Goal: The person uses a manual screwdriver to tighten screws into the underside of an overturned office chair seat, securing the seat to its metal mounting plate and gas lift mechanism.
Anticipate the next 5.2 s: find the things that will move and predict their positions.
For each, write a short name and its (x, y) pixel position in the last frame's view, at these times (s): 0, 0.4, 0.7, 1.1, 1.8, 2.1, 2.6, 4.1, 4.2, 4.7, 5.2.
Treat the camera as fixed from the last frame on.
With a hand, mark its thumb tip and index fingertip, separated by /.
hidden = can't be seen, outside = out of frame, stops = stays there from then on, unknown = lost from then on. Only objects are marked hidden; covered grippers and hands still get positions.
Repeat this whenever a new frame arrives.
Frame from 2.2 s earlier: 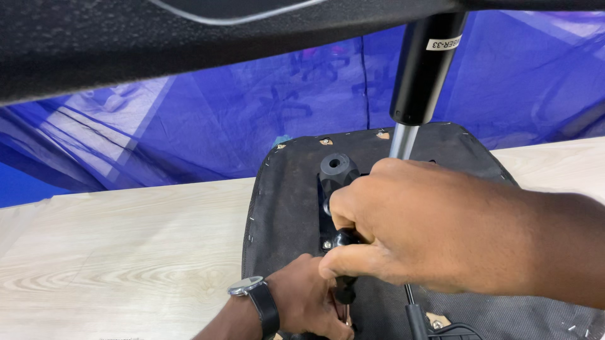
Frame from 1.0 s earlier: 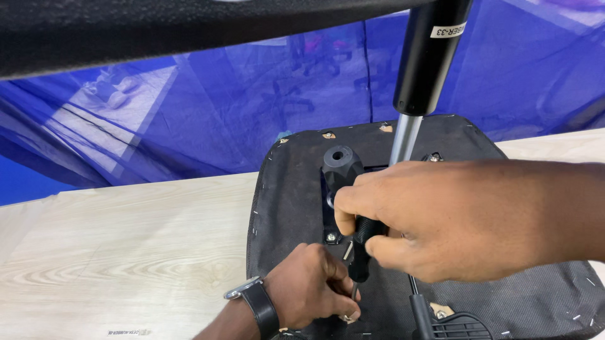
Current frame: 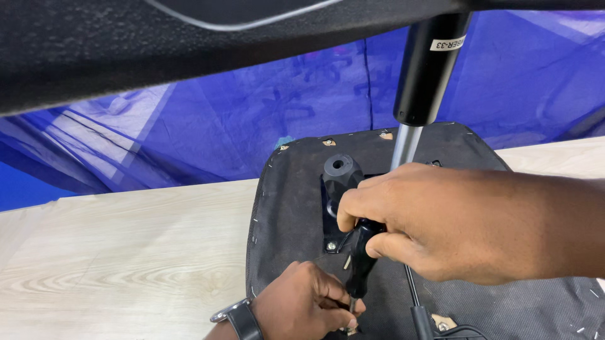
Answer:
left hand: (352, 320)/(354, 316) (347, 332)/(339, 327) (349, 329)/(339, 326) (354, 329)/(342, 324) (349, 338)/(338, 330) (355, 327)/(354, 322) (356, 323)/(341, 314) (353, 327)/(344, 323) (350, 328)/(340, 325) (349, 327)/(343, 321) (352, 321)/(355, 317)
right hand: (377, 250)/(367, 240) (364, 241)/(348, 224) (374, 238)/(359, 223) (367, 239)/(344, 223) (337, 266)/(404, 265) (357, 269)/(373, 255) (345, 265)/(396, 256) (363, 245)/(404, 241) (367, 246)/(408, 240) (352, 261)/(385, 246) (362, 256)/(364, 248)

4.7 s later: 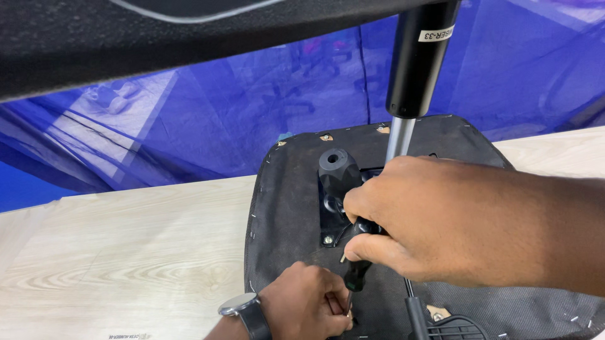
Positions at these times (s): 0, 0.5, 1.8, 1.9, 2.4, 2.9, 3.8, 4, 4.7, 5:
black-handled screwdriver: (357, 269) (357, 263) (352, 264) (352, 267) (347, 254) (359, 266) (358, 269) (354, 272) (352, 277) (363, 285)
left hand: (346, 321)/(340, 316) (349, 315)/(353, 311) (348, 319)/(345, 306) (355, 317)/(345, 306) (349, 304)/(344, 297) (344, 322)/(348, 316) (346, 324)/(348, 314) (349, 322)/(348, 316) (351, 328)/(346, 313) (353, 329)/(345, 315)
right hand: (346, 254)/(379, 239) (355, 249)/(358, 241) (354, 252)/(381, 242) (341, 250)/(385, 244) (365, 246)/(356, 225) (348, 244)/(406, 245) (349, 261)/(401, 243) (349, 261)/(381, 247) (352, 268)/(375, 254) (350, 271)/(420, 272)

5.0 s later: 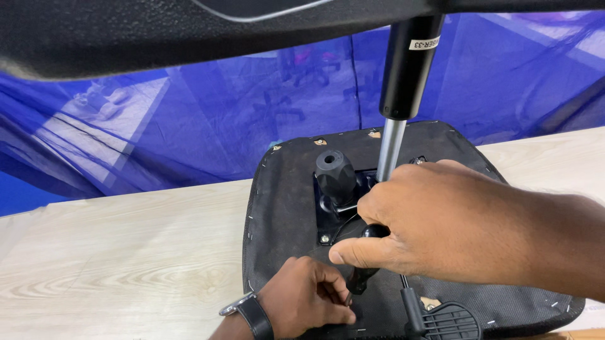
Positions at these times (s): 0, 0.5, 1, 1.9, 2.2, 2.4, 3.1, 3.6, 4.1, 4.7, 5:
black-handled screwdriver: (362, 274) (354, 254) (354, 253) (357, 265) (353, 266) (350, 265) (350, 262) (353, 257) stops
left hand: (352, 319)/(344, 307) (343, 315)/(345, 303) (362, 285)/(338, 270) (363, 294)/(369, 253) (369, 294)/(357, 252) (366, 295)/(353, 269) (350, 284)/(354, 255) (356, 284)/(360, 251) (362, 281)/(364, 236) (353, 279)/(357, 258) (369, 284)/(355, 243)
right hand: (352, 258)/(417, 257) (365, 232)/(388, 225) (343, 232)/(400, 240) (342, 271)/(338, 246) (356, 255)/(395, 244) (349, 258)/(394, 245) (346, 264)/(336, 249) (351, 257)/(334, 238) (340, 255)/(337, 238) (332, 258)/(327, 240) (352, 239)/(383, 228)

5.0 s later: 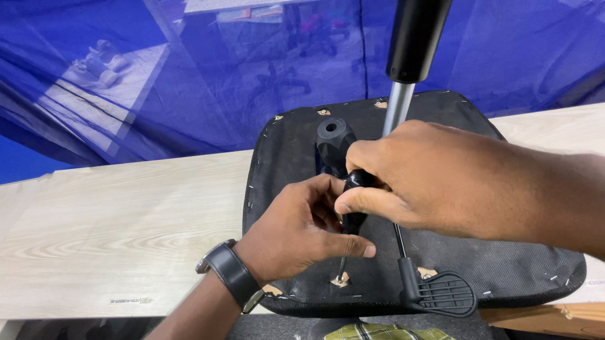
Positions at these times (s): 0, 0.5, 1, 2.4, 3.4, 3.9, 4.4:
black-handled screwdriver: (352, 223) (349, 224) (351, 226) (353, 232) (352, 240) (361, 231) (349, 238)
left hand: (367, 252)/(355, 213) (357, 249)/(371, 210) (359, 251)/(369, 209) (358, 258)/(372, 221) (351, 261)/(358, 244) (371, 257)/(353, 246) (349, 260)/(358, 244)
right hand: (351, 206)/(384, 197) (354, 215)/(361, 203) (343, 216)/(336, 203) (372, 217)/(374, 212) (359, 230)/(383, 225) (351, 203)/(416, 244) (362, 236)/(383, 217)

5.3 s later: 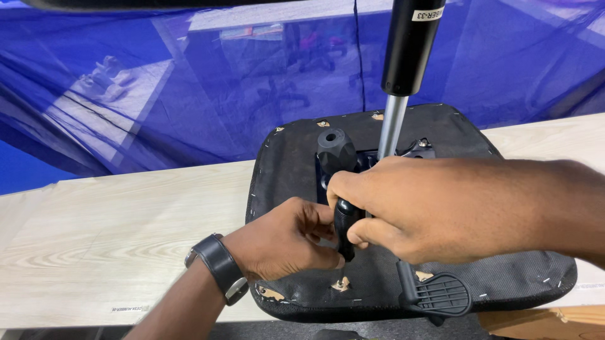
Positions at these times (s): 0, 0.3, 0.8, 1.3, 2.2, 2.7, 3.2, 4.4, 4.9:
black-handled screwdriver: (346, 241) (334, 230) (344, 225) (338, 232) (338, 234) (351, 222) (341, 232) (346, 233) (342, 235)
left hand: (344, 268)/(363, 248) (357, 257)/(356, 239) (349, 254)/(347, 206) (370, 256)/(350, 235) (355, 256)/(347, 240) (360, 248)/(356, 229) (344, 259)/(359, 234) (368, 257)/(343, 242) (351, 258)/(367, 226)
right hand: (366, 232)/(373, 226) (327, 230)/(366, 226) (337, 228)/(338, 207) (327, 218)/(369, 206) (332, 231)/(371, 225) (358, 213)/(378, 204) (352, 213)/(375, 214) (331, 215)/(388, 223) (361, 221)/(365, 226)

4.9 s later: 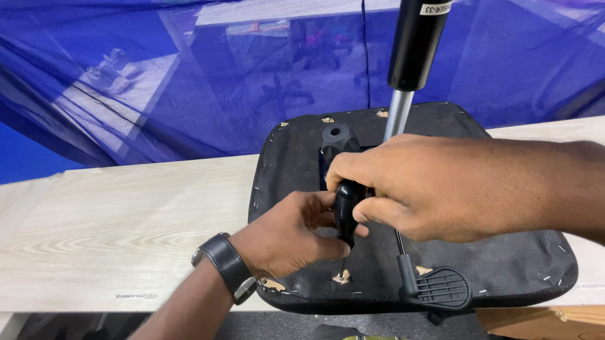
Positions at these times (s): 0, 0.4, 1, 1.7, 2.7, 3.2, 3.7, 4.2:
left hand: (353, 252)/(370, 221) (371, 254)/(349, 233) (349, 248)/(364, 216) (363, 245)/(359, 234) (355, 246)/(357, 223) (364, 250)/(349, 230) (348, 242)/(361, 200) (361, 246)/(345, 229)
right hand: (364, 216)/(368, 221) (330, 214)/(396, 220) (369, 202)/(380, 202) (350, 211)/(372, 203) (345, 210)/(352, 202) (347, 202)/(393, 198) (345, 200)/(342, 193) (329, 206)/(383, 207)

